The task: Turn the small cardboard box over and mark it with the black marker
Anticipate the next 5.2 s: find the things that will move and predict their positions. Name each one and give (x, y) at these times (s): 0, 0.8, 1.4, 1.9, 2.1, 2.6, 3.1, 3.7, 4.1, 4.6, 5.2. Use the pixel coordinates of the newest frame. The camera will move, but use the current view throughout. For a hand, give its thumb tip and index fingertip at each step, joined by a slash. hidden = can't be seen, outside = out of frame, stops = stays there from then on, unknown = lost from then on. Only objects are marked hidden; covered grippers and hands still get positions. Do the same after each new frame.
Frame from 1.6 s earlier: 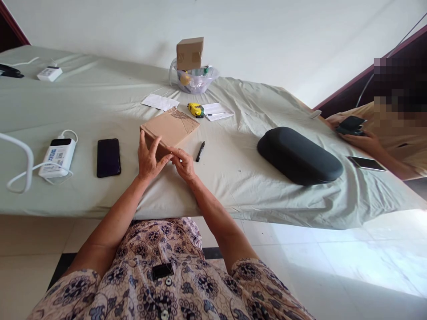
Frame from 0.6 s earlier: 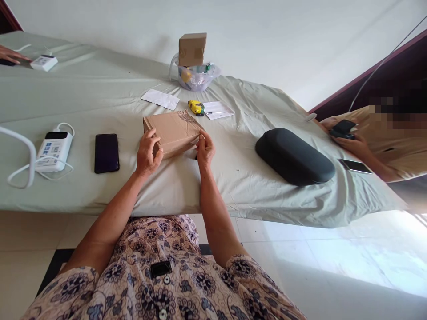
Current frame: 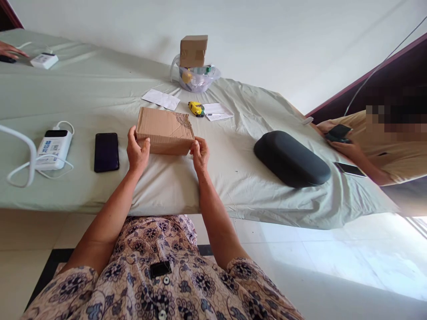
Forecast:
left hand: (147, 140)/(136, 128) (146, 147)/(137, 142) (146, 147)/(139, 142) (147, 147)/(138, 142) (151, 142)/(135, 131) (158, 143)/(133, 131) (140, 136)/(134, 129) (137, 140)/(138, 137) (143, 148)/(140, 145) (147, 143)/(139, 135) (160, 146)/(136, 132)
right hand: (195, 140)/(191, 140) (182, 152)/(182, 153) (185, 151)/(188, 144) (182, 151)/(183, 150) (179, 147)/(185, 145) (175, 146)/(186, 148) (197, 142)/(195, 146) (188, 146)/(188, 147) (185, 151)/(185, 153) (184, 146)/(188, 149) (175, 146)/(187, 146)

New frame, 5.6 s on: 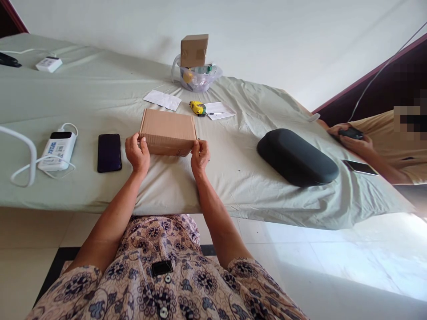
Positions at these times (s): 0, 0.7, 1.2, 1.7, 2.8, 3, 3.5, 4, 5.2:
flat cardboard box with scribbles: (168, 132) (167, 129) (167, 127) (166, 127) (165, 127) (164, 128) (164, 128) (159, 126) (159, 125)
black marker: (204, 150) (204, 150) (204, 150) (204, 150) (204, 150) (204, 150) (204, 150) (202, 147) (190, 148)
left hand: (143, 139)/(140, 135) (143, 143)/(142, 139) (151, 143)/(138, 132) (161, 147)/(134, 129) (154, 142)/(133, 128) (155, 142)/(134, 129) (153, 144)/(134, 131) (148, 142)/(129, 129) (148, 141)/(129, 128)
right hand: (196, 140)/(193, 145) (185, 151)/(185, 153) (181, 147)/(187, 149) (176, 147)/(186, 149) (180, 143)/(186, 152) (181, 143)/(187, 153) (178, 142)/(183, 151) (202, 153)/(200, 145) (186, 147)/(184, 145)

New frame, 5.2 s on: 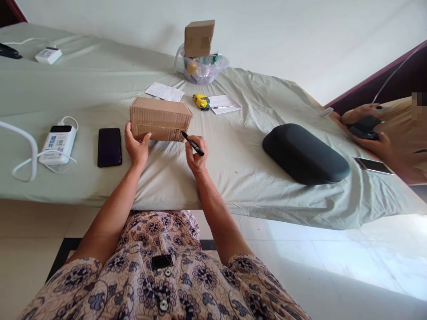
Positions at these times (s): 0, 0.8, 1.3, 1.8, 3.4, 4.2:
black marker: (192, 143) (188, 146) (185, 143) (204, 139) (203, 141) hidden
left hand: (149, 135)/(130, 122) (148, 135)/(129, 123) (147, 136)/(130, 123) (147, 136)/(129, 123) (104, 146)/(105, 149) unknown
right hand: (187, 142)/(186, 140) (182, 145)/(181, 143) (180, 142)/(179, 139) (199, 137)/(197, 134) (200, 140)/(200, 134) (199, 134)/(197, 134)

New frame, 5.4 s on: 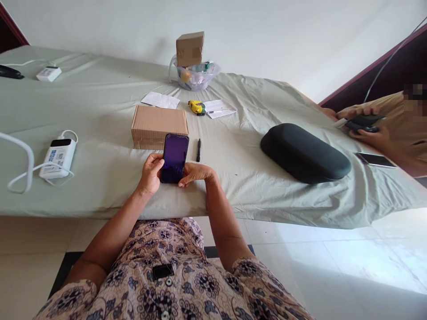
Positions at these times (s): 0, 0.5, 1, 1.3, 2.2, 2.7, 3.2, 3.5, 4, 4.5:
dark smartphone with purple screen: (174, 158) (115, 152) (110, 157) stops
left hand: (166, 160)/(161, 158) (107, 152)/(101, 155) (104, 147)/(96, 154) (110, 154)/(98, 147) (150, 144)/(130, 130) (149, 143)/(133, 132) (142, 142)/(131, 131) (144, 143)/(132, 131) (147, 142)/(126, 126) (148, 142)/(128, 126)
right hand: (178, 189)/(180, 185) (173, 181)/(166, 175) (178, 173)/(171, 167) (190, 150)/(188, 149) (178, 148)/(189, 130) (182, 147)/(197, 129) (188, 147)/(193, 132) (187, 142)/(192, 126) (179, 149)/(187, 135) (180, 149)/(186, 137)

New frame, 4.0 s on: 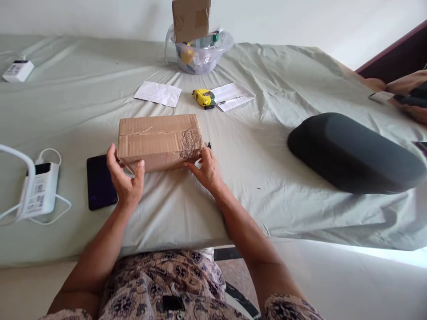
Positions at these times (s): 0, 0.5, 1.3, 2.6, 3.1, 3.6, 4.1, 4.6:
flat cardboard box with scribbles: (160, 141) (159, 145) (158, 139) (159, 144) (155, 144) (156, 143) (147, 135) (155, 137)
left hand: (142, 164)/(111, 145) (142, 162)/(114, 143) (143, 158)/(122, 142) (137, 160)/(126, 148) (162, 173)/(148, 145) (168, 173)/(161, 155) (148, 167)/(136, 149) (140, 165)/(131, 154)
right hand: (184, 162)/(192, 143) (184, 162)/(190, 145) (183, 162)/(191, 141) (193, 160)/(196, 138) (172, 179)/(165, 164) (188, 162)/(182, 147) (182, 162)/(182, 151) (187, 160)/(184, 152)

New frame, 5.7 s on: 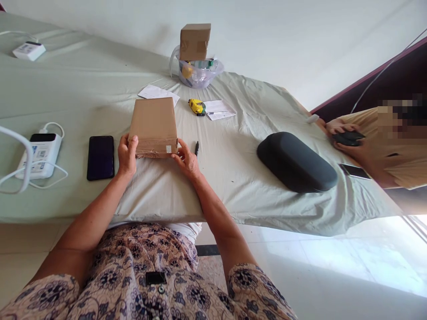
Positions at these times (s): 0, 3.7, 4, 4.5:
flat cardboard box with scribbles: (153, 127) (164, 127) stops
right hand: (171, 155)/(175, 139) (181, 149)/(183, 135) (182, 150)/(183, 135) (174, 153)/(181, 136)

